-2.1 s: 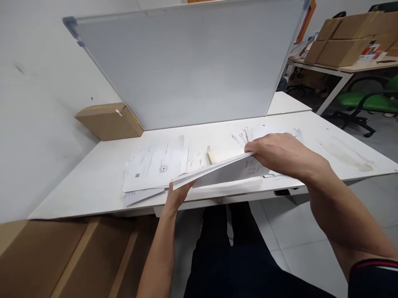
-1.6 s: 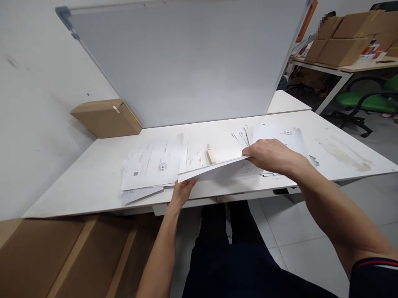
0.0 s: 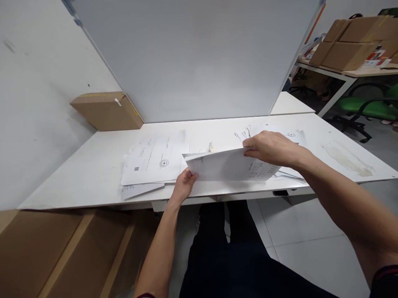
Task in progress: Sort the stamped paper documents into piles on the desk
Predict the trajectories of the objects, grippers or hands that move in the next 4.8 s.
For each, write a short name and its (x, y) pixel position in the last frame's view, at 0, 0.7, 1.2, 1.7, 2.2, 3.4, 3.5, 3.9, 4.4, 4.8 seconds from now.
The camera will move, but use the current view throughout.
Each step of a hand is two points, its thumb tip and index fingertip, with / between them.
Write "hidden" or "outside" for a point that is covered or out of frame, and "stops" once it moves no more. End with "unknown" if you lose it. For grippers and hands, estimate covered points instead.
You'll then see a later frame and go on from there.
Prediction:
stamped paper document set: (229, 166) (228, 164) (237, 149) (240, 152) (224, 158) (246, 195) (247, 200) (254, 197) (251, 194) (285, 159)
left hand: (198, 174)/(199, 168) (200, 172)/(200, 167) (193, 167)/(191, 165) (194, 161)/(187, 157) (198, 174)/(198, 172) (200, 167)/(197, 161) (206, 169)/(203, 161) (210, 168)/(211, 157) (207, 170)/(214, 160) (209, 168)/(211, 157)
right hand: (248, 152)/(256, 155) (245, 153)/(257, 151) (258, 145)/(258, 144) (258, 147)/(259, 149) (244, 148)/(249, 149) (260, 182)/(259, 189) (262, 192)/(260, 198) (267, 196)/(262, 199) (265, 194)/(259, 196) (295, 169)/(296, 171)

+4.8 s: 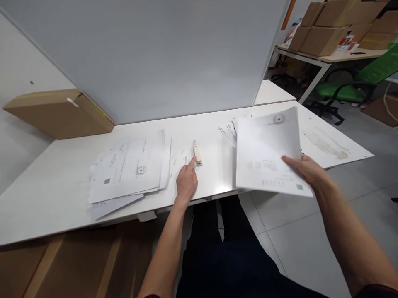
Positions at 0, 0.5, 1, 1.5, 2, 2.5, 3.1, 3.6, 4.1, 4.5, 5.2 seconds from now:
stamped paper document set: (270, 153) (270, 145) stops
stamped paper sheet: (126, 168) (126, 168) (126, 168) (126, 168) (132, 172) (142, 170) (187, 178) (223, 173) stops
stamped paper sheet: hidden hidden hidden hidden hidden hidden (125, 175) (125, 175) (132, 173) (133, 172) (136, 173)
left hand: (193, 170)/(194, 157) (195, 174)/(198, 165) (156, 187)/(151, 184) (157, 186)/(156, 180) (152, 185)/(151, 188) (142, 190)/(143, 192) (205, 219)/(207, 210) (162, 191)/(161, 186) (159, 188)/(159, 190) (152, 185)/(154, 189) (113, 202)/(100, 205)
right hand: (281, 161)/(281, 162) (281, 140)/(294, 132) (221, 178)/(219, 175) (203, 185)/(201, 188) (202, 186)/(200, 188) (184, 184)/(183, 190) (210, 184)/(214, 189) (240, 177)/(240, 180) stops

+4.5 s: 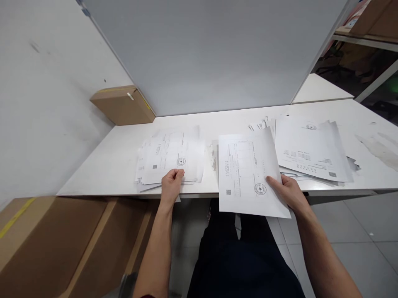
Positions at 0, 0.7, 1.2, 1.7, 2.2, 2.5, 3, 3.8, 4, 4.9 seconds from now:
stamped paper sheet: (250, 171) (250, 173) (250, 174) (250, 173) (251, 176) (255, 185) (265, 198) hidden hidden hidden
stamped paper sheet: (170, 157) (171, 158) (171, 158) (170, 158) (175, 157) (194, 163) (222, 182) (246, 210) (248, 211) (233, 135)
left hand: (184, 170)/(184, 175) (153, 179)/(143, 179) (157, 179)/(145, 182) (157, 179)/(145, 182) (153, 180)/(144, 175) (168, 191)/(168, 179) (209, 227)/(207, 213) (220, 247)/(222, 244) (215, 244)/(218, 240) (211, 151)/(208, 145)
right hand: (268, 178)/(267, 180) (268, 179)/(267, 180) (268, 179)/(267, 180) (268, 180)/(267, 180) (269, 181)/(266, 180) (274, 189)/(269, 189) (283, 202)/(276, 205) (276, 209)/(260, 209) (278, 209)/(262, 205) (267, 152)/(259, 151)

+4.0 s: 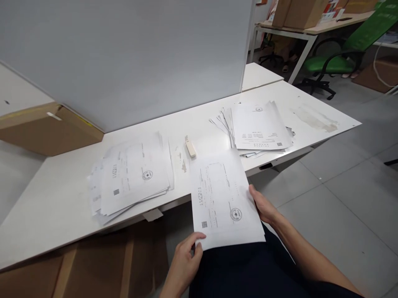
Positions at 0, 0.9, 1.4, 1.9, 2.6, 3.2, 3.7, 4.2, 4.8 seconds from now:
stamped paper sheet: (224, 200) (188, 134) (190, 143) (199, 155) (197, 162) (240, 181) (237, 187) (235, 183) (261, 147)
left hand: (201, 243)/(204, 239) (163, 157)/(161, 152) (167, 159)/(167, 155) (171, 170)/(155, 158) (181, 177)/(180, 175) (181, 170)/(182, 169) (186, 169)/(187, 165) (186, 166)/(191, 152) (187, 163)/(185, 150)
right hand: (246, 188)/(235, 190) (219, 143)/(215, 143) (216, 151)/(213, 151) (234, 134)/(235, 142) (224, 142)/(224, 150) (253, 173)/(254, 180) (247, 181)/(247, 186) (244, 178)/(242, 182) (273, 150)/(272, 153)

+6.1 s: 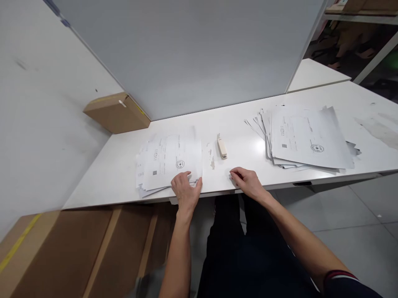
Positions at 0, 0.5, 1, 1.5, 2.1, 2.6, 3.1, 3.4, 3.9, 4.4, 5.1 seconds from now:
stamped paper sheet: (170, 161) (169, 161) (212, 163) (230, 158) (230, 158) (234, 156) (236, 158) (236, 159) (236, 158) (236, 159) (236, 163)
left hand: (198, 179)/(190, 172) (188, 176)/(190, 177) (230, 198)/(232, 195) (147, 191)/(141, 190) (147, 188)/(144, 190) (147, 188)/(141, 186) (161, 184)/(150, 181) (197, 174)/(185, 167) (195, 174)/(184, 166) (185, 172)/(188, 175) (194, 167)/(190, 172)
right hand: (232, 174)/(230, 175) (232, 174)/(231, 177) (228, 172)/(225, 172) (246, 169)/(241, 166) (246, 169)/(241, 166) (250, 168)/(246, 164) (254, 169)/(249, 166) (253, 169)/(248, 166) (253, 168)/(248, 166) (253, 168)/(248, 166) (253, 172)/(247, 169)

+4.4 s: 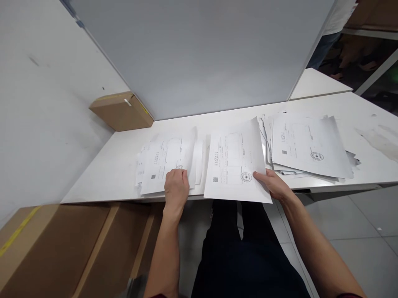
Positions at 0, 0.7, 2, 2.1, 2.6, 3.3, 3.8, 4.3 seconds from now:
stamped paper sheet: (236, 162) (236, 167) (235, 172) (239, 165) (260, 188) hidden hidden hidden
stamped paper sheet: (169, 161) (171, 163) (178, 153) (176, 155) (220, 170) (239, 182) (250, 188) (251, 172)
stamped paper sheet: hidden hidden hidden hidden (180, 149) (180, 149) (174, 146) (170, 147)
left hand: (185, 173)/(188, 176) (194, 168)/(190, 172) (179, 157)/(178, 158) (184, 157)/(183, 160) (240, 186)/(244, 188) (269, 212)/(265, 210) (201, 152)/(200, 152) (222, 161)/(222, 156)
right hand: (252, 173)/(248, 170) (252, 177)/(246, 173) (258, 175)/(256, 182) (262, 176)/(258, 184) (269, 192)/(263, 184) (266, 191)/(260, 187) (272, 194)/(266, 187) (278, 189)/(269, 183)

